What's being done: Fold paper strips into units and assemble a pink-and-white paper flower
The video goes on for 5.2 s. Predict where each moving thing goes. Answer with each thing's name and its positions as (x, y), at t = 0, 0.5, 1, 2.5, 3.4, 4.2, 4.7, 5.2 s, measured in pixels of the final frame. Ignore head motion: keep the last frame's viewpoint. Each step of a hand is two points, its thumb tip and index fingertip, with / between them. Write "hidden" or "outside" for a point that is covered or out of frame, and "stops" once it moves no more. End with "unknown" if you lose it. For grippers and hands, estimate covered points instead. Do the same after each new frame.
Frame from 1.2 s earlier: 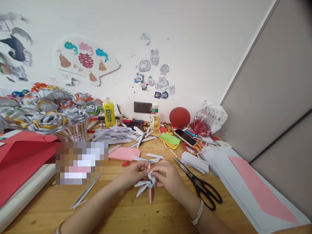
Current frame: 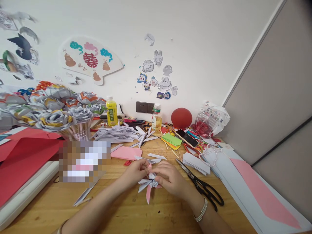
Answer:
pink-and-white paper flower: (150, 181) (151, 182) (150, 179) (151, 178) (153, 179) (156, 166) (154, 170) (154, 170)
left hand: (156, 168)/(149, 171) (156, 167)/(149, 172) (155, 162)/(149, 168) (155, 161)/(150, 169) (155, 163)/(152, 170) (158, 167)/(155, 162) (154, 160)/(153, 164) (152, 163)/(153, 165)
right hand: (154, 178)/(148, 174) (155, 177)/(150, 177) (155, 175)/(151, 178) (157, 175)/(157, 181) (159, 178)/(152, 173) (161, 165)/(157, 163) (160, 167)/(153, 165) (162, 164)/(155, 164)

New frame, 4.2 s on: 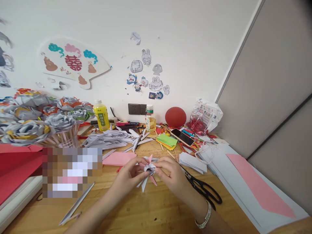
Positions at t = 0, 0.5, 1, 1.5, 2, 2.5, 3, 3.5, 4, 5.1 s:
pink-and-white paper flower: (150, 171) (147, 175) (148, 175) (147, 175) (149, 179) (148, 184) (149, 184) (147, 178) (146, 176) (150, 173)
left hand: (151, 172)/(148, 167) (147, 165)/(147, 169) (145, 168)/(147, 170) (145, 166)/(145, 169) (147, 171)/(149, 172) (147, 177)/(153, 181) (148, 176)/(149, 181) (147, 171)/(146, 176) (148, 168)/(145, 175) (143, 176)/(150, 153)
right hand: (155, 169)/(150, 168) (153, 172)/(146, 171) (155, 168)/(148, 169) (154, 172)/(149, 171) (153, 172)/(150, 174) (152, 180)/(151, 180) (152, 173)/(146, 176) (153, 171)/(147, 167) (150, 177)/(149, 179) (155, 167)/(154, 156)

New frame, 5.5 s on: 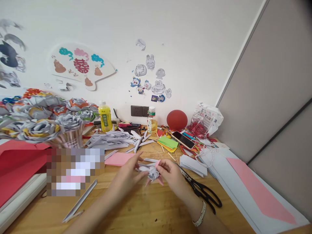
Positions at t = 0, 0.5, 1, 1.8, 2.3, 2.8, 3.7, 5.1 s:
pink-and-white paper flower: (153, 174) (149, 175) (149, 174) (151, 179) (152, 185) (154, 189) (153, 190) (151, 190)
left hand: (145, 170)/(144, 154) (147, 168)/(148, 168) (149, 170)/(148, 171) (151, 173)/(150, 175) (152, 175)/(150, 179) (154, 179)/(150, 185) (152, 183)/(149, 183) (150, 183)/(150, 186)
right hand: (157, 166)/(157, 169) (158, 165)/(155, 161) (153, 174)/(151, 170) (154, 175)/(153, 174) (154, 172)/(153, 175) (152, 180)/(155, 179) (150, 180)/(153, 178) (149, 185)/(153, 181)

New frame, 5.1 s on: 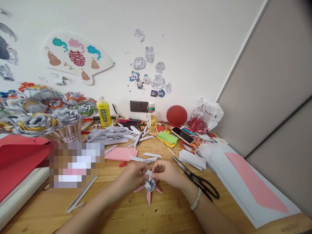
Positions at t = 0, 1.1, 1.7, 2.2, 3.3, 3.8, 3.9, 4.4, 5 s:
pink-and-white paper flower: (150, 183) (147, 179) (147, 180) (146, 178) (146, 179) (146, 180) (149, 176) (151, 168) (151, 170)
left hand: (150, 176)/(149, 179) (150, 163)/(146, 171) (151, 165)/(147, 172) (149, 160)/(145, 168) (151, 164)/(146, 171) (153, 169)/(149, 166) (152, 167)/(148, 166) (149, 166)/(149, 163) (150, 166)/(149, 166)
right hand: (149, 178)/(153, 174) (151, 173)/(147, 173) (151, 175)/(146, 178) (150, 174)/(143, 175) (151, 173)/(144, 177) (151, 168)/(150, 166) (153, 164)/(152, 165) (155, 164)/(150, 162) (154, 166)/(152, 164)

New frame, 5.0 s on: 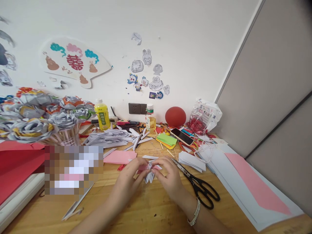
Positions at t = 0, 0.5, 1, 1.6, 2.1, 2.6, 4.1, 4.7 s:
pink-and-white paper flower: (150, 173) (153, 178) (153, 187) (151, 183) (150, 189) (149, 190) (146, 183) (147, 177)
left hand: (149, 169)/(148, 169) (151, 172)/(149, 175) (152, 177)/(146, 178) (150, 174)/(144, 177) (149, 178)/(146, 183) (152, 174)/(149, 180) (150, 167)/(146, 174) (149, 165)/(148, 173)
right hand: (153, 169)/(151, 167) (153, 170)/(154, 172) (151, 176)/(151, 174) (153, 173)/(152, 178) (151, 178)/(151, 179) (151, 179)/(151, 182) (148, 185)/(145, 175) (146, 185)/(144, 169)

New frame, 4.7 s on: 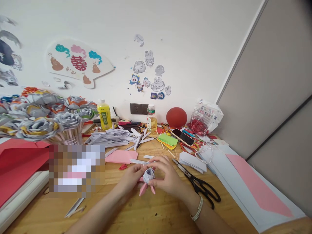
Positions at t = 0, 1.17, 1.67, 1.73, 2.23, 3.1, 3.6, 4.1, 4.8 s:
pink-and-white paper flower: (148, 176) (154, 163) (151, 167) (150, 170) (152, 171) (152, 171) stops
left hand: (151, 165)/(150, 172) (157, 168)/(151, 165) (153, 168)/(143, 160) (153, 169)/(144, 161) (149, 172)/(151, 170) (149, 174)/(152, 168) (149, 175)/(152, 169) (148, 175)/(151, 168) (148, 172)/(153, 172)
right hand: (148, 185)/(146, 168) (156, 167)/(154, 155) unknown

